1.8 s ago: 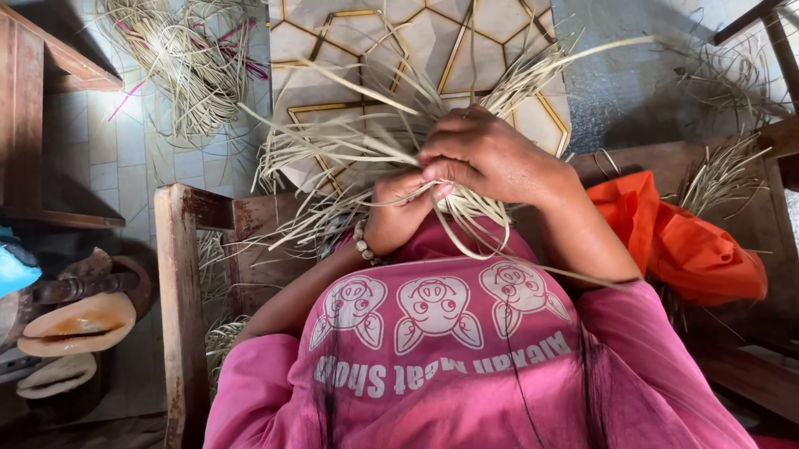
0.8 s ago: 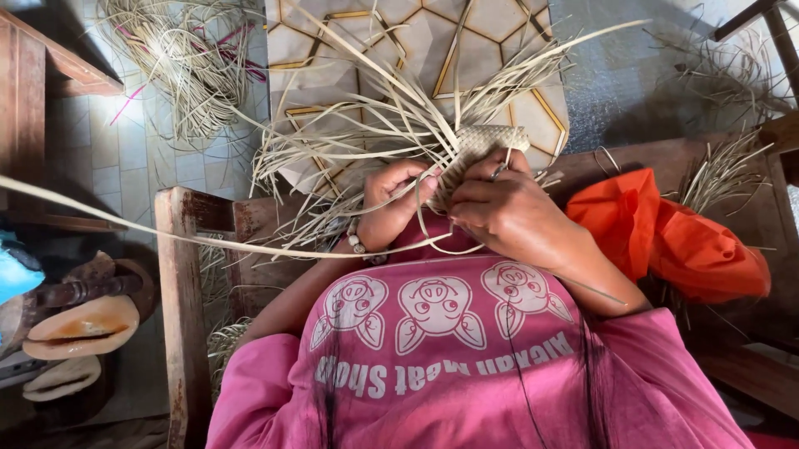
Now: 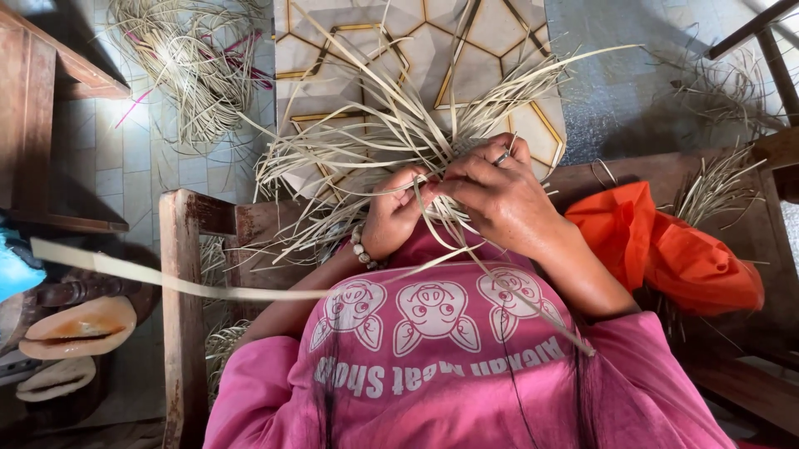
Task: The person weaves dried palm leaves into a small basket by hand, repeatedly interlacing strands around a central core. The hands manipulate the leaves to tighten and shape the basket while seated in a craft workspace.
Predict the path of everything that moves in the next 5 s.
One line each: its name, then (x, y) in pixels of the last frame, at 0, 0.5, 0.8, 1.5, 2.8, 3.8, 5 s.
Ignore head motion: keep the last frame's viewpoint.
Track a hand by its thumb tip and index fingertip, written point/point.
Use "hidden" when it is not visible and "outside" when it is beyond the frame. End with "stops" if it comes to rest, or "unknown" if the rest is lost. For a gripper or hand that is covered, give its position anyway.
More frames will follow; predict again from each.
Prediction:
right hand: (444, 189)/(445, 194) (427, 165)/(440, 166) (418, 164)/(436, 153) (434, 169)/(448, 161) (448, 184)/(452, 179) (445, 188)/(442, 184) (449, 190)/(454, 193)

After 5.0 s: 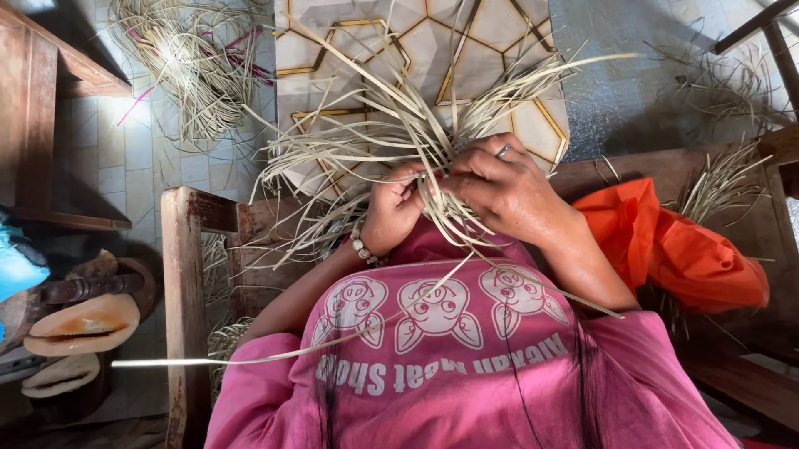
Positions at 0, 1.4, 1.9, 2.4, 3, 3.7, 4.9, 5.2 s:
small woven palm-leaf basket with loose strands: (469, 175) (469, 166) (468, 177) (466, 182) (464, 184) (464, 179) (461, 170) (461, 156)
left hand: (439, 184)/(440, 168) (439, 186)/(440, 181) (438, 181)/(442, 172) (449, 190)/(447, 187) (446, 183)/(443, 175) (434, 175)/(439, 171) (436, 175)/(432, 169) (443, 172)/(435, 162)
right hand: (448, 187)/(454, 190) (453, 212)/(451, 213) (457, 188)/(461, 186) (432, 158)/(443, 152) (447, 164)/(449, 165) (439, 185)/(448, 188) (457, 180)/(457, 180) (472, 201)/(440, 207)

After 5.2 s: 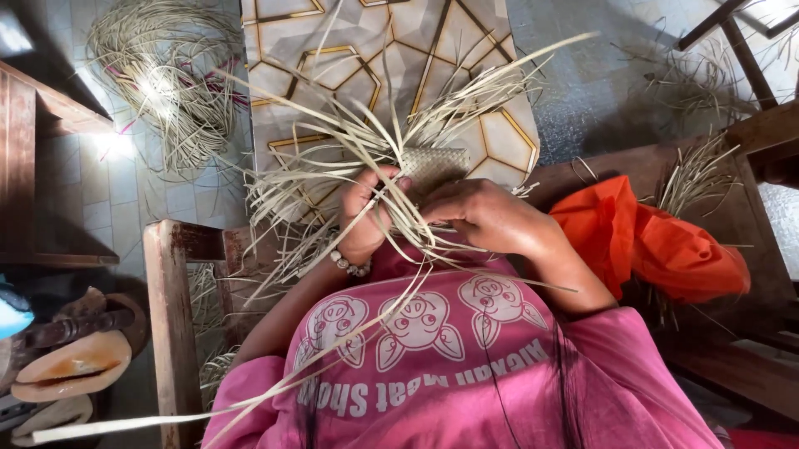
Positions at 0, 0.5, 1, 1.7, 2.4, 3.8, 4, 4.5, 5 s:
small woven palm-leaf basket with loose strands: (431, 172) (427, 167) (432, 168) (413, 161) (420, 141) (459, 159) (457, 157) (452, 171) (453, 172)
left hand: (417, 188)/(408, 180) (404, 178)/(390, 163) (409, 178)/(407, 164) (363, 139)/(371, 133) (351, 156)/(342, 149) (425, 156)/(422, 134) (432, 147)/(423, 141) (433, 151)/(429, 138) (430, 146)/(435, 137)
right hand: (443, 216)/(413, 225) (416, 193)/(405, 188) (399, 225)/(392, 242) (386, 211)/(379, 220) (423, 197)/(399, 206) (572, 160)/(593, 183) (486, 134)/(479, 120) (426, 138)/(406, 137) (425, 137)/(433, 128)

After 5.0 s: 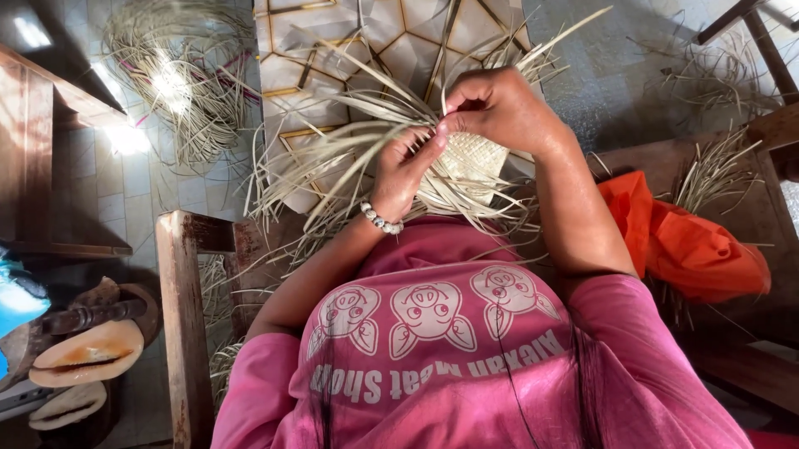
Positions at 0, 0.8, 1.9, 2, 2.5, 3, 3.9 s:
small woven palm-leaf basket with loose strands: (467, 165) (457, 177) (465, 173) (466, 174) (476, 176) (474, 175) (474, 191)
left hand: (443, 139)/(448, 129) (434, 102)/(403, 134) (422, 162)/(423, 174) (425, 173)/(429, 180) (433, 186)/(437, 184) (430, 189)/(432, 194) (442, 207)/(450, 206)
right hand: (439, 129)/(447, 120) (443, 147)/(438, 138) (440, 141)/(431, 137) (439, 139)/(435, 138) (438, 151)/(442, 150) (460, 142)/(467, 117) (500, 170)/(499, 181)

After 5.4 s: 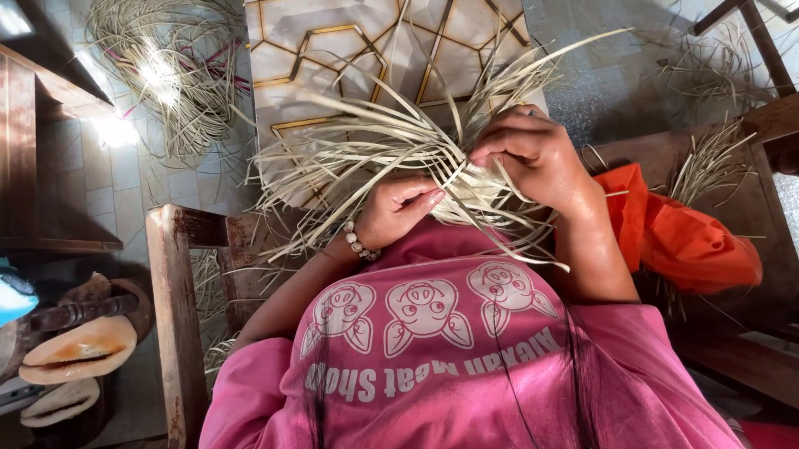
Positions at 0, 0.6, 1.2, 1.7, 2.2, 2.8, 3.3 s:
left hand: (439, 196)/(447, 196) (440, 194)/(447, 190) (439, 189)/(443, 188) (435, 193)/(436, 193) (432, 194)/(431, 200) (419, 188)/(436, 184) (440, 186)/(446, 182)
right hand: (473, 155)/(473, 158) (445, 178)/(450, 177) (431, 177)/(437, 171) (421, 178)/(428, 178) (448, 201)/(436, 218) (468, 187)/(438, 214) (451, 186)/(450, 172)

